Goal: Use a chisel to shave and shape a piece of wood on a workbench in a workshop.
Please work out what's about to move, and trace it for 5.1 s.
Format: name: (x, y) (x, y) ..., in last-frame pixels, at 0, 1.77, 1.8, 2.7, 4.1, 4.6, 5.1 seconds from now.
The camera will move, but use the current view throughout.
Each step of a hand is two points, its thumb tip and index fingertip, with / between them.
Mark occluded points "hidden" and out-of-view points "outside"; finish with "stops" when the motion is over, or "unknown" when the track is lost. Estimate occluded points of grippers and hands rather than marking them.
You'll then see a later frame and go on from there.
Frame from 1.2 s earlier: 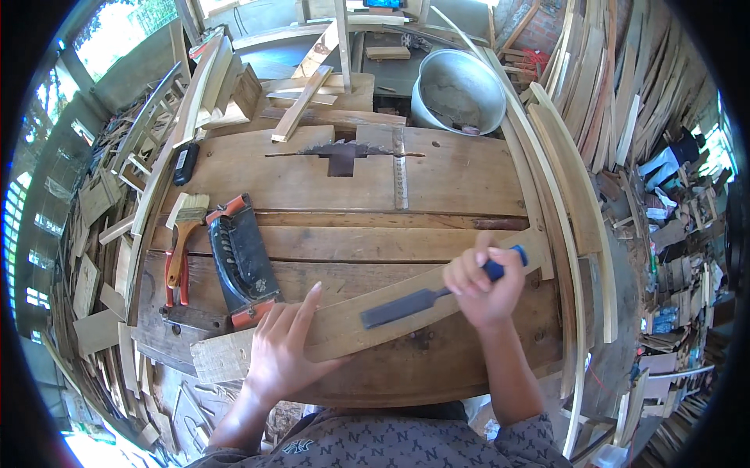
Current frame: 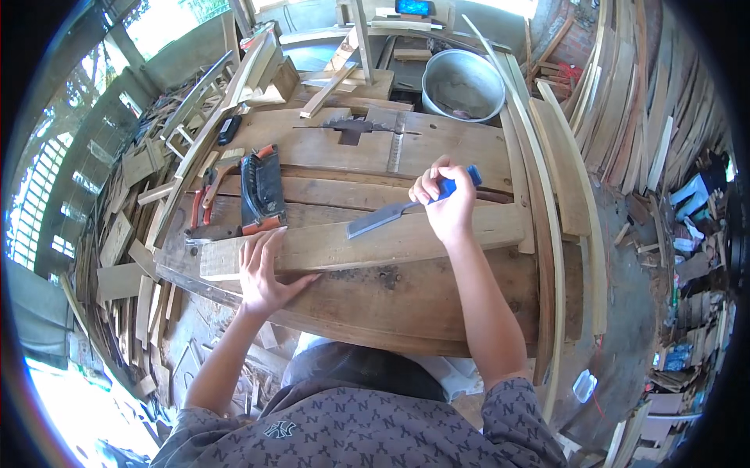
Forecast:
blue-handled chisel: (415, 202) (394, 223) (397, 224) (355, 238) (286, 256) (289, 270) (261, 251)
long flat wooden plank: (369, 243) (329, 244) (329, 244) (327, 243) (301, 260) (305, 260) (308, 254)
left hand: (311, 273)/(283, 229) (312, 287)/(274, 239) (311, 287)/(274, 240) (386, 254)/(379, 185) (320, 262)/(296, 251) (324, 287)/(303, 270) (305, 266)/(284, 256)
right hand: (440, 169)/(433, 177) (421, 204)/(412, 204) (429, 203)/(419, 203) (377, 227)/(387, 203) (376, 220)/(384, 214) (379, 218)/(388, 215) (373, 219)/(382, 217)

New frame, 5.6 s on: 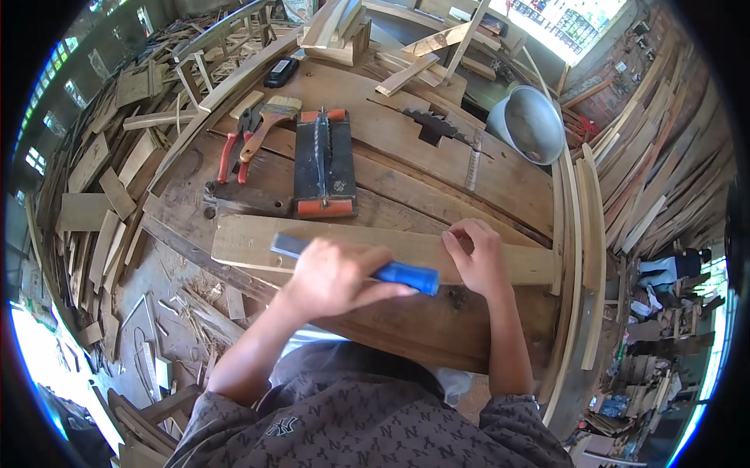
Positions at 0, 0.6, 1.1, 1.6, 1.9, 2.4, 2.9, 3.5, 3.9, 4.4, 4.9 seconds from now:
blue-handled chisel: (355, 263) (351, 257) (320, 248) (310, 256) (310, 263) (295, 247) (311, 267) (317, 281) (303, 269) (279, 255) (300, 274)
left hand: (400, 288)/(370, 266) (394, 280)/(362, 260) (370, 279)/(343, 254) (354, 280)/(324, 261) (352, 289)/(320, 269) (345, 279)/(315, 258) (351, 295)/(325, 269) (354, 304)/(326, 282) (344, 296)/(318, 271) (328, 287)/(296, 269) (332, 296)/(309, 268)
right hand: (450, 236)/(456, 236) (441, 240)/(448, 241) (437, 245)/(446, 246) (431, 247)/(441, 247) stops

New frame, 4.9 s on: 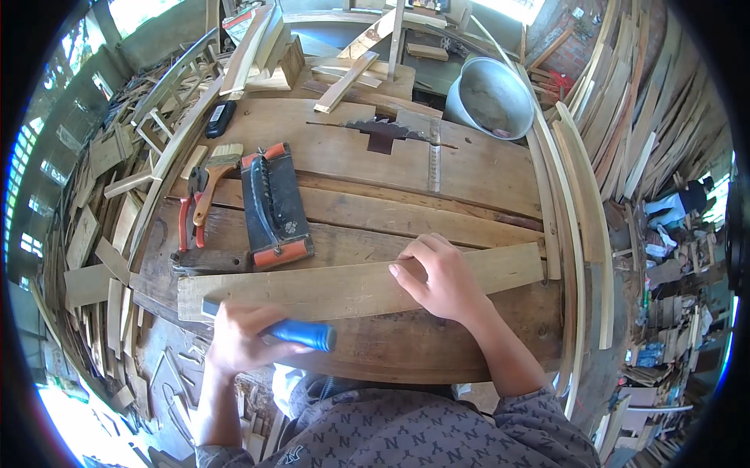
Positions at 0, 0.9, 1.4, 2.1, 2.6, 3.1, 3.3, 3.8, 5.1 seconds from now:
blue-handled chisel: (268, 325) (253, 309) (220, 283) (262, 300) (251, 299) (215, 279) (269, 318) (258, 327) (312, 342)
left hand: (302, 342)/(278, 317) (286, 326)/(264, 299) (265, 302)/(249, 287) (307, 324)/(284, 301) (286, 316)/(264, 290) (259, 297)/(241, 282) (305, 345)/(284, 316) (301, 350)/(276, 327) (354, 356)/(330, 343)
right hand: (396, 269)/(409, 262) (396, 267)/(408, 262) (397, 267)/(408, 260) (391, 273)/(401, 264) (390, 273)/(400, 263) (389, 273)/(400, 263) (391, 272)/(402, 263) (385, 278)/(396, 267) (379, 321)/(374, 261)

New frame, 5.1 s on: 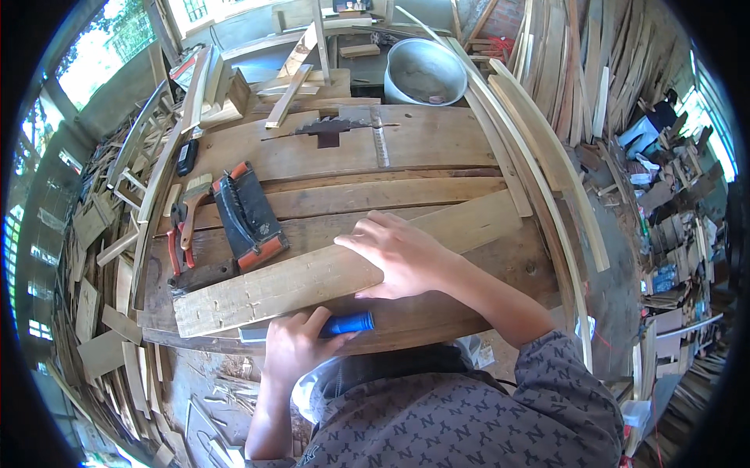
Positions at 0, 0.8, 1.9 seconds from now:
long flat wooden plank: (352, 264) (526, 64) (544, 113)
left hand: (349, 335)/(323, 326) (344, 316)/(321, 305) (345, 314)/(321, 307)
right hand: (362, 294)/(342, 238) (562, 126)/(579, 72) (535, 118)/(561, 122)

